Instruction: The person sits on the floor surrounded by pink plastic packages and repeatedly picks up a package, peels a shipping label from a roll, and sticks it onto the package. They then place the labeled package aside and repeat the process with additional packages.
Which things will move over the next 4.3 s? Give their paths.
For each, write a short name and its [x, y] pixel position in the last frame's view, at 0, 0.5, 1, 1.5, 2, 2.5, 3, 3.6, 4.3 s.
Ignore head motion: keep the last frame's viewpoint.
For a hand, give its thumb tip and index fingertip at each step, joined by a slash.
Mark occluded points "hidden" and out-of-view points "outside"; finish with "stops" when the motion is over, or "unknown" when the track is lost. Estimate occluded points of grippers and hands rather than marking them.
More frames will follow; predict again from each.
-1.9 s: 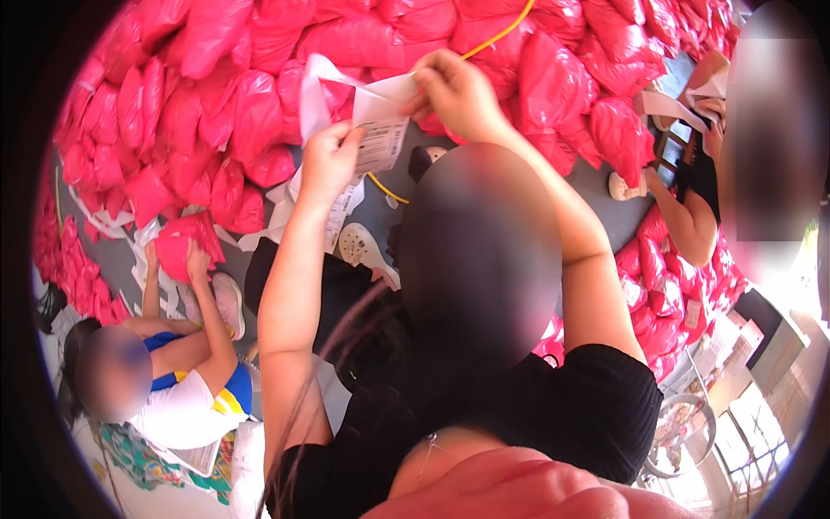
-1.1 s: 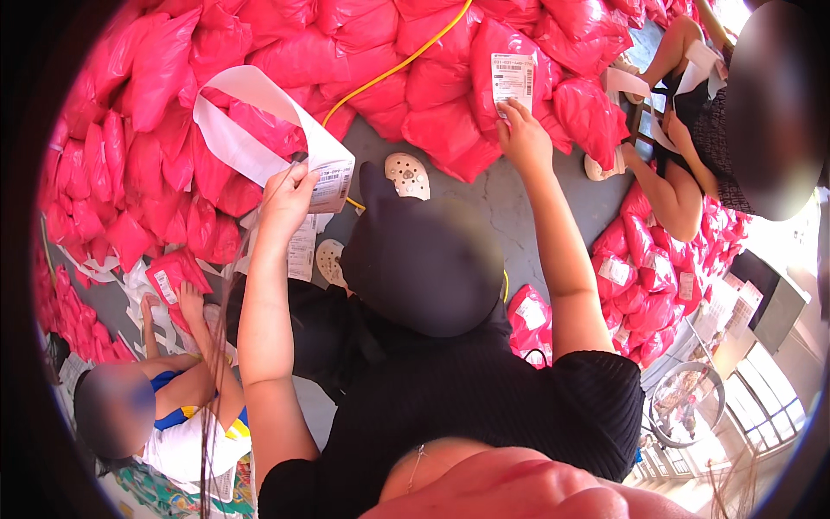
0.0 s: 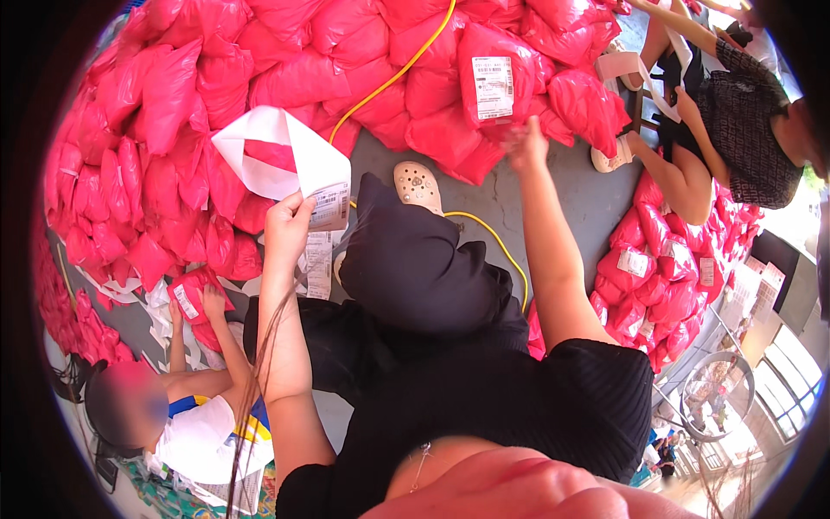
white shipping label strip: [318, 186] [339, 216] [353, 211] [272, 179] [295, 147] [270, 149] [295, 158] [321, 163] [316, 160]
pink plastic package: [495, 75] [497, 152] hidden hidden hidden hidden hidden hidden hidden
white shipping label: [493, 87] [524, 144] hidden hidden hidden hidden hidden hidden hidden
white shipping label: hidden hidden hidden hidden hidden [271, 133] [304, 117] outside outside
left hand: [311, 198]/[316, 191] [329, 216]/[331, 207] [332, 204]/[338, 190] [248, 186]/[248, 159] [306, 157]/[313, 147] [304, 157]/[310, 159] [299, 164]/[307, 158] [316, 185]/[320, 185] [314, 181]/[320, 177]
right hand: [530, 108]/[518, 114] [552, 152]/[546, 145] [680, 254]/[688, 252] [304, 178]/[301, 167] [323, 116]/[322, 87] [307, 150]/[300, 143] [315, 94]/[313, 94] outside [309, 5]/outside

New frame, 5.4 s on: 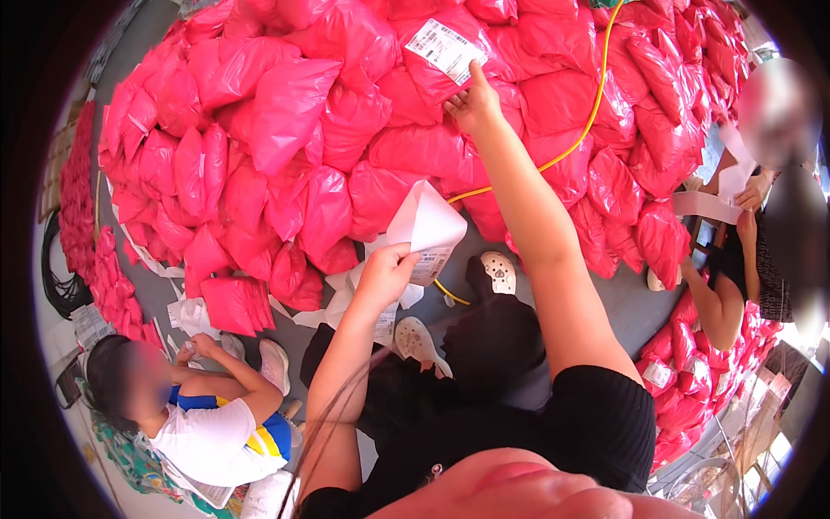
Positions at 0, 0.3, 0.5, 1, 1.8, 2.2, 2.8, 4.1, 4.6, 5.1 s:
white shipping label strip: [427, 234] [429, 252] [423, 281] [444, 318] [423, 301] [405, 247] [320, 241] [300, 361] [333, 315] [356, 304]
pink plastic package: [444, 60] [443, 57] [449, 54] [634, 347] hidden hidden hidden hidden hidden hidden
pink plastic package: hidden hidden hidden hidden hidden [337, 148] [291, 125] [456, 257] [464, 261] [469, 271]
white shipping label: [445, 49] [447, 41] [452, 41] [638, 332] hidden hidden hidden hidden hidden hidden
left hand: [416, 254]/[421, 249] [419, 276]/[424, 268] [416, 292]/[421, 283] [433, 325]/[438, 310] [402, 304]/[409, 287] [390, 256]/[392, 235] [298, 242]/[294, 226] [269, 368]/[262, 350] [316, 324]/[316, 307] [333, 309]/[335, 295]
right hand: [471, 64]/[456, 74] [463, 51]/[457, 55] [468, 58]/[468, 60] [668, 332]/[666, 327] [569, 252]/[572, 242] [434, 232]/[429, 221] [307, 97]/[323, 84] [476, 284]/[462, 270] [445, 271]/[441, 242] [519, 236]/[546, 212]

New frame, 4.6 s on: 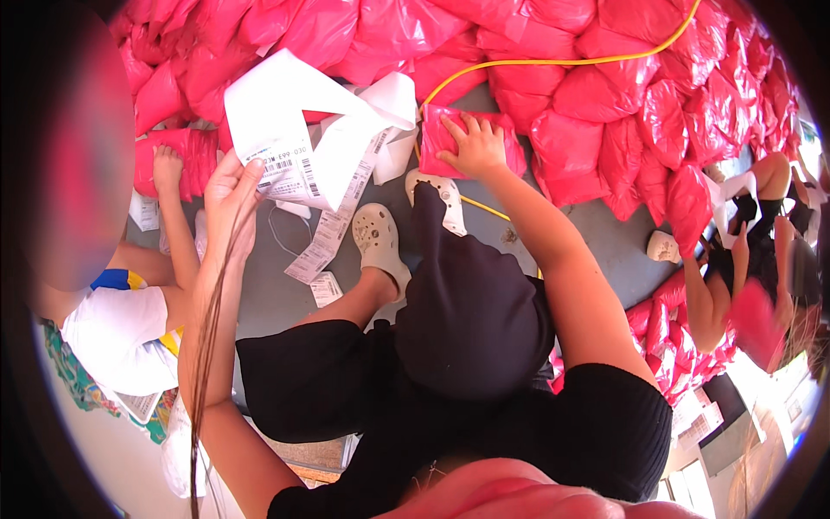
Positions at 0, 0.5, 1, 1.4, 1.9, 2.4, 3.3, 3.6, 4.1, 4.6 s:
white shipping label strip: [285, 153] [322, 147] [312, 141] [335, 148] [330, 160] [322, 160] [335, 155] [331, 151] [343, 156] [365, 118]
pink plastic package: [568, 156] [572, 158] [583, 217] [512, 236] stops
pink plastic package: hidden hidden hidden [566, 164] [532, 188] [545, 190] stops
pink plastic package: hidden hidden [634, 223] [634, 223] [634, 223] [634, 223] [624, 285] [601, 284] [602, 276] hidden
left hand: [257, 162]/[264, 139] [288, 147]/[296, 129] [278, 134]/[288, 114] [298, 141]/[310, 124] [298, 152]/[310, 136] [296, 155]/[308, 139] [301, 139]/[314, 123] [305, 146]/[316, 131] [310, 160]/[321, 145] [334, 100]/[356, 78]
right hand: [442, 151]/[446, 115] [540, 137]/[582, 120] [613, 222]/[611, 202] [569, 199]/[577, 198] [542, 195]/[535, 194] [545, 221]/[541, 221] [612, 276]/[613, 275] [565, 258]/[597, 255] [582, 251]/[603, 239] [464, 174]/[469, 129]

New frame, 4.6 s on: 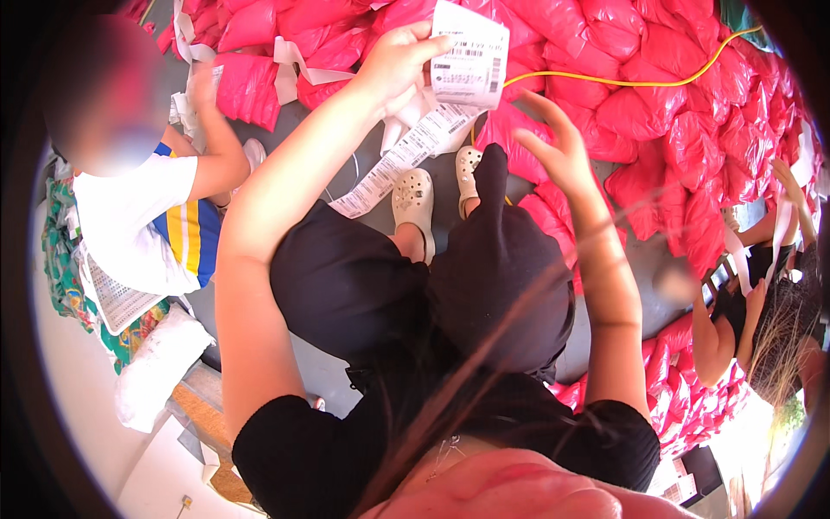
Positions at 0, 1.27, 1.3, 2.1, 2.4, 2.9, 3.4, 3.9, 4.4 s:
white shipping label strip: [467, 58] [484, 74] [484, 75] [382, 160] [393, 167] [402, 149] [473, 73] [489, 73] [467, 65]
white shipping label: hidden [489, 41] [489, 42] [546, 110] [524, 132] [523, 135] [522, 139] stops
white shipping label: hidden hidden hidden hidden hidden hidden hidden [484, 36] [470, 48]
left hand: [452, 36]/[467, 31] [493, 102]/[490, 104] [492, 102]/[490, 104] [377, 147]/[381, 154] [387, 157]/[393, 162] [395, 132]/[402, 137] [452, 33]/[468, 32] [490, 85]/[496, 82] [478, 91]/[481, 90]
right hand: [524, 132]/[533, 101] [507, 94]/[510, 86] [507, 94]/[509, 86] [549, 143]/[550, 137] [512, 165]/[519, 158] [497, 131]/[506, 109] [491, 116]/[520, 76] [522, 75]/[534, 50] [502, 78]/[500, 75]

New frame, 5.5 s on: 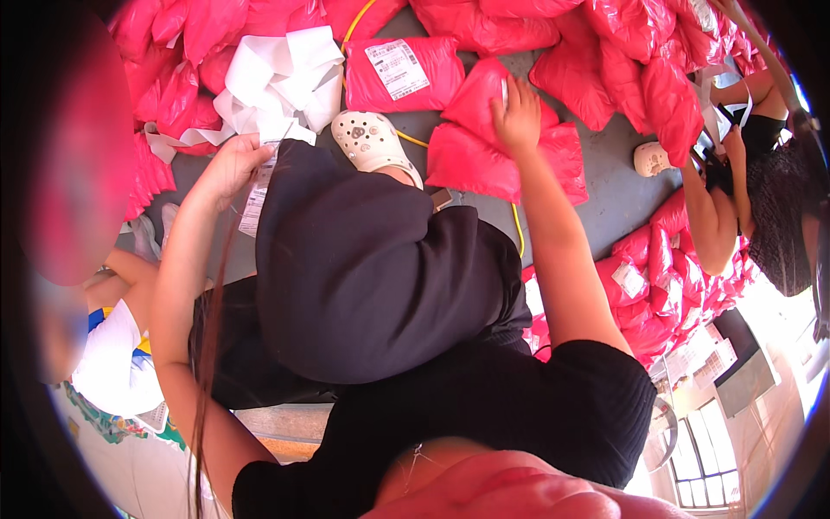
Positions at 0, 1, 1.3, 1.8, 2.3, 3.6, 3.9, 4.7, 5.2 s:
white shipping label strip: [275, 136] [255, 67] [241, 73] [280, 112] [256, 137] [246, 158] [232, 133] [249, 76] [276, 119]
white shipping label: hidden [244, 28] [237, 45] [383, 104] [467, 154] hidden hidden [469, 163] [469, 163]
white shipping label: hidden hidden hidden hidden hidden hidden hidden [239, 54] [478, 110]
left hand: [274, 152]/[284, 153] [260, 81]/[272, 63] [266, 88]/[281, 73] [254, 103]/[266, 96] [242, 172]/[253, 172] [233, 170]/[247, 165] [200, 120]/[219, 104] [268, 91]/[278, 78] [251, 119]/[256, 113]
right hand: [500, 90]/[518, 71] [278, 37]/outside [263, 79]/[254, 71] outside [491, 193]/[493, 188] [448, 182]/[433, 162] [417, 156]/[400, 136] [273, 79]/[260, 61] [449, 10]/[442, 13]

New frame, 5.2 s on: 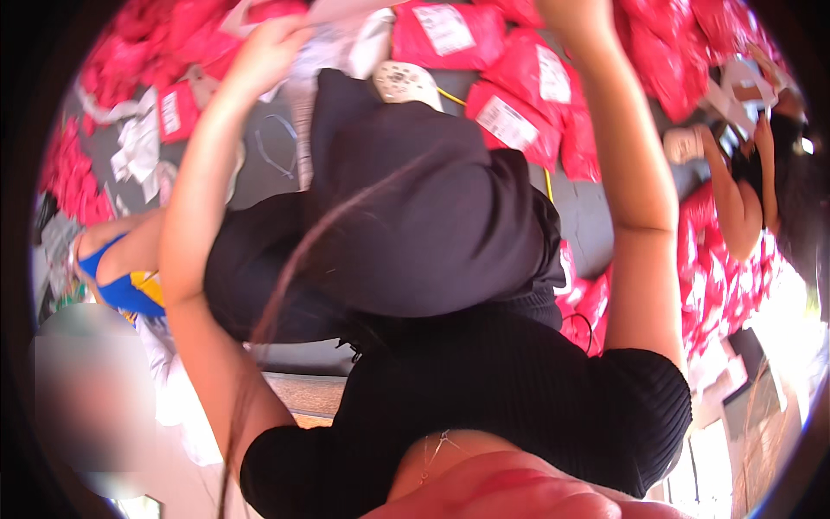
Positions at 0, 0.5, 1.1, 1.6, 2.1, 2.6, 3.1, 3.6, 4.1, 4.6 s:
white shipping label strip: [331, 45] [296, 39] [327, 49] [299, 61] [304, 80] [286, 89] [307, 63] [276, 94] [305, 75] [317, 64]
pink plastic package: [447, 35] [447, 35] [447, 35] [447, 35] [447, 35] [447, 35] [447, 35] [447, 35] [615, 181] hidden
pink plastic package: [511, 126] [511, 126] [511, 126] [511, 126] [511, 126] [505, 126] [657, 282] hidden hidden hidden
pink plastic package: [538, 71] [538, 71] [538, 71] [538, 71] [538, 71] [538, 71] [680, 245] hidden hidden hidden
pink plastic package: [580, 145] [580, 145] [580, 145] [582, 140] [671, 252] hidden hidden hidden hidden hidden
white shipping label: [444, 29] [444, 29] [444, 29] [444, 29] [444, 29] [444, 29] [444, 29] [444, 29] [619, 168] hidden
white shipping label: [507, 123] [507, 123] [507, 123] [507, 123] [507, 123] [507, 128] [661, 287] hidden hidden hidden
white shipping label: [521, 61] [599, 134] [590, 139] [587, 140] [675, 252] hidden hidden hidden hidden hidden
left hand: [307, 40]/[311, 38] [282, 106]/[289, 109] [293, 96]/[300, 96] [275, 99]/[288, 100] [286, 81]/[298, 83] [264, 105]/[275, 102] [279, 59]/[292, 58] [261, 98]/[272, 97] [289, 70]/[301, 71] [294, 66]/[307, 66]
right hand: outside [594, 159]/[595, 155] [589, 138]/[602, 125] [608, 148]/[626, 156] [695, 265]/[694, 258] [560, 114]/[558, 129] [695, 277]/[695, 270] [502, 82]/[516, 76] [643, 204]/[640, 203] [566, 68]/[598, 69]

